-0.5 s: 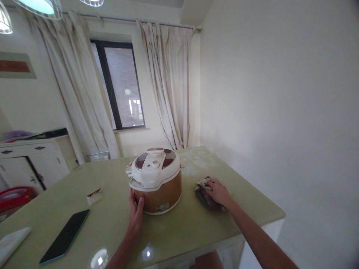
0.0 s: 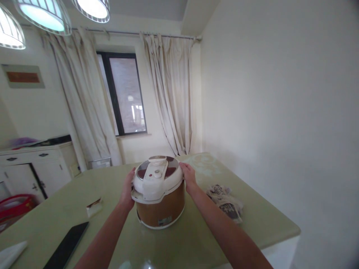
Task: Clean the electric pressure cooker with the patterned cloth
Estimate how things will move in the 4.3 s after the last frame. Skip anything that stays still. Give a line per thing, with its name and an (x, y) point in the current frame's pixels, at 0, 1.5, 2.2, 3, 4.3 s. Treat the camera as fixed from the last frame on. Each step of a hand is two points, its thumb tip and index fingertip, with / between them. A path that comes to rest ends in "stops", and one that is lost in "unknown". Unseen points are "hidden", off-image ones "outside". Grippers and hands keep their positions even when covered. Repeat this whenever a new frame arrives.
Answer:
brown and white electric pressure cooker: (159, 192) (202, 171) stops
left hand: (135, 170)/(137, 167) (179, 167)/(176, 162) (185, 204)/(184, 193) (185, 203)/(185, 196) (181, 201)/(181, 197)
right hand: (180, 162)/(178, 164) (205, 193)/(205, 185) (196, 209)/(193, 205) (197, 208)/(193, 205) (197, 204)/(195, 201)

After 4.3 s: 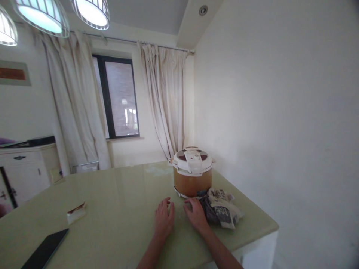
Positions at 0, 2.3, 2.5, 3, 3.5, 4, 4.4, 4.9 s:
brown and white electric pressure cooker: (192, 173) (180, 180) (169, 186) (162, 194) stops
gray and cream patterned cloth: (220, 208) (220, 208) (220, 208) (217, 212) (193, 165) (172, 156) (176, 171) (177, 160)
right hand: (186, 206)/(184, 203) (206, 161)/(203, 164) (198, 167)/(195, 169) (210, 205)/(215, 195) (192, 163)/(193, 156) (172, 151)/(170, 146) (175, 165)/(174, 159) (172, 155)/(173, 152)

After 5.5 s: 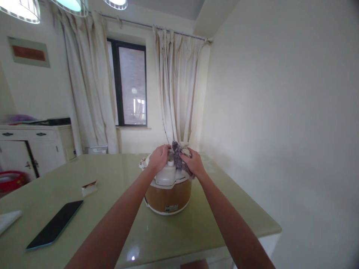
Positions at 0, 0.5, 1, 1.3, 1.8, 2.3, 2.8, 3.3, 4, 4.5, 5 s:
gray and cream patterned cloth: (182, 159) (176, 156) (174, 152) (156, 154) (151, 157) (163, 158) (159, 161) (163, 167) (166, 168) (147, 163) (143, 164)
left hand: (166, 145)/(172, 147) (168, 144)/(173, 134) (178, 160)/(174, 136) (158, 158)/(161, 150) (155, 156)/(153, 156) (178, 158)/(173, 160) (166, 148)/(161, 156) (175, 177)/(173, 173) (174, 179)/(174, 168) (155, 152)/(151, 155) (150, 152)/(148, 155)
right hand: (180, 155)/(181, 152) (166, 154)/(168, 145) unknown

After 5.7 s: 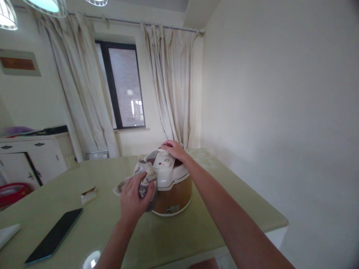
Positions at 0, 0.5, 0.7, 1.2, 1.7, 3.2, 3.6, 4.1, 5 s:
gray and cream patterned cloth: (140, 188) (144, 197) (142, 194) (157, 218) (144, 196) (146, 165) (153, 170) (164, 168) (172, 192)
left hand: (152, 182)/(147, 175) (138, 190)/(138, 186) (141, 178)/(144, 181) (158, 208)/(153, 203) (143, 179)/(145, 175) (158, 156)/(155, 156) (163, 160)/(164, 157) (191, 175)/(185, 172) (187, 206)/(191, 194)
right hand: (161, 147)/(161, 147) (161, 147)/(161, 147) (161, 147)/(161, 147) (161, 147)/(161, 147) (162, 147)/(161, 147) (163, 143)/(161, 147) (161, 142)/(162, 148) (168, 135)/(166, 143) (165, 142)/(164, 146)

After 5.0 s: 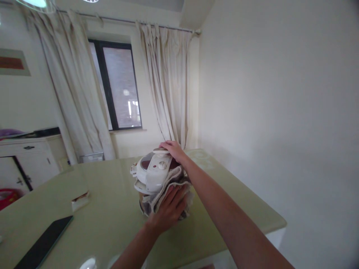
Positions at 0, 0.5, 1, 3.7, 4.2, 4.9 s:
gray and cream patterned cloth: (168, 194) (151, 212) (136, 204) (129, 169) (130, 167) (152, 170)
left hand: (184, 209)/(188, 196) (157, 222)/(160, 214) (134, 187)/(138, 188) (141, 155)/(138, 159) (141, 156)/(138, 155) (165, 154)/(164, 150)

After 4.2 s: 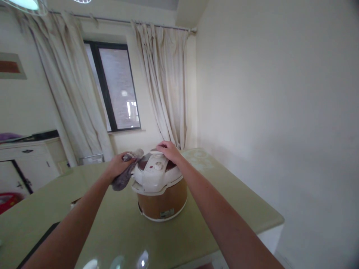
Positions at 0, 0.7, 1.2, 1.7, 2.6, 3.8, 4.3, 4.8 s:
gray and cream patterned cloth: (126, 170) (149, 172) (155, 169) (166, 203) (138, 207) (179, 204) (182, 184) (175, 167)
left hand: (138, 159)/(134, 158) (162, 156)/(161, 152) (176, 178)/(177, 169) (179, 217)/(184, 213) (140, 203)/(133, 193) (197, 212)/(198, 211) (197, 188)/(201, 178) (176, 149)/(174, 139)
right hand: (156, 148)/(156, 149) (158, 141)/(158, 147) (157, 141)/(160, 146) (158, 144)/(158, 147) (158, 145)/(158, 148) (159, 142)/(159, 143) (204, 193)/(203, 182) (171, 162)/(180, 152)

